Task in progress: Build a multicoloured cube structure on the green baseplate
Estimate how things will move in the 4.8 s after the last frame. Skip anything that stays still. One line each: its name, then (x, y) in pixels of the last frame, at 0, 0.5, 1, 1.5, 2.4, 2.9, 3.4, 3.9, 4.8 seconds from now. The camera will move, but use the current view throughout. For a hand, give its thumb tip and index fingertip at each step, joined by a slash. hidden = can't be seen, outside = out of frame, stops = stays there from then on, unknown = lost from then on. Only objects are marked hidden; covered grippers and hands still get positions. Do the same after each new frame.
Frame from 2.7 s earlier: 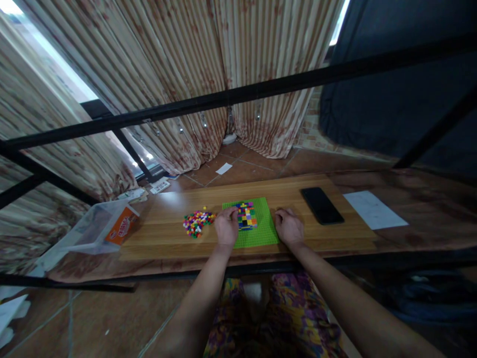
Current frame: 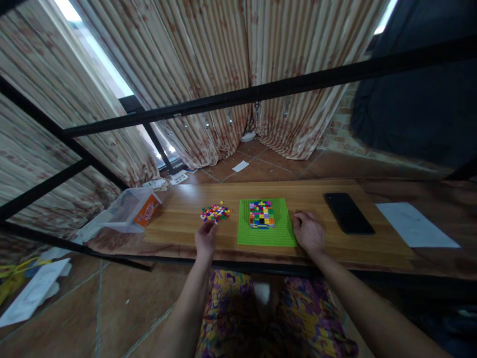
left hand: (217, 224)/(216, 222) (211, 234)/(211, 228) (210, 232)/(212, 228) (244, 209)/(251, 207) (250, 208)/(253, 197) (251, 206)/(251, 198) (254, 204)/(251, 201) (253, 205)/(253, 201) (209, 232)/(211, 227)

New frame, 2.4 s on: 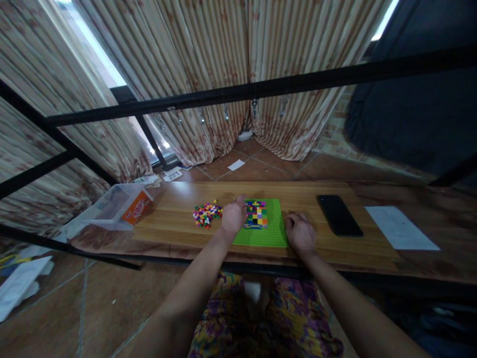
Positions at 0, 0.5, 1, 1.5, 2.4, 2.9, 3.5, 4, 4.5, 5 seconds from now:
left hand: (243, 208)/(247, 197) (245, 205)/(245, 198) (247, 204)/(245, 200) (247, 204)/(246, 200) (201, 231)/(203, 226) (202, 226)/(205, 223) (243, 210)/(249, 208) (244, 211)/(248, 205) (246, 205)/(246, 204) (246, 205)/(245, 204)

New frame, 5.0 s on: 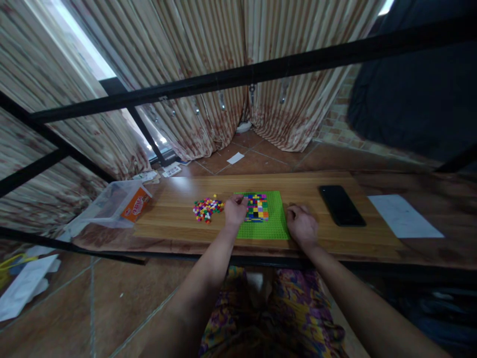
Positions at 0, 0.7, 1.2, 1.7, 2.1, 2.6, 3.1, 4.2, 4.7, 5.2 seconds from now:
left hand: (246, 199)/(245, 198) (200, 228)/(203, 224) (207, 225)/(210, 222) (209, 222)/(212, 219) (235, 204)/(240, 204) (242, 200)/(245, 192) (240, 199)/(245, 193) unknown

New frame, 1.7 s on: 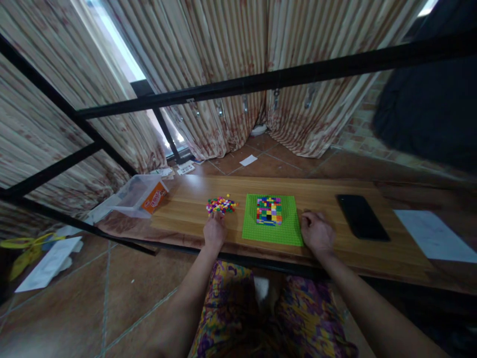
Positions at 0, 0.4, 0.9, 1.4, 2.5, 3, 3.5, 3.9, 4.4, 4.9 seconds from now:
left hand: (221, 220)/(224, 217) (248, 204)/(253, 205) (256, 201)/(258, 193) (254, 200)/(259, 195) unknown
right hand: (305, 218)/(302, 218) (305, 218)/(301, 218) (305, 217)/(301, 217) (305, 217)/(301, 218) (305, 217)/(301, 218) (304, 217)/(301, 218) (295, 218)/(298, 216) stops

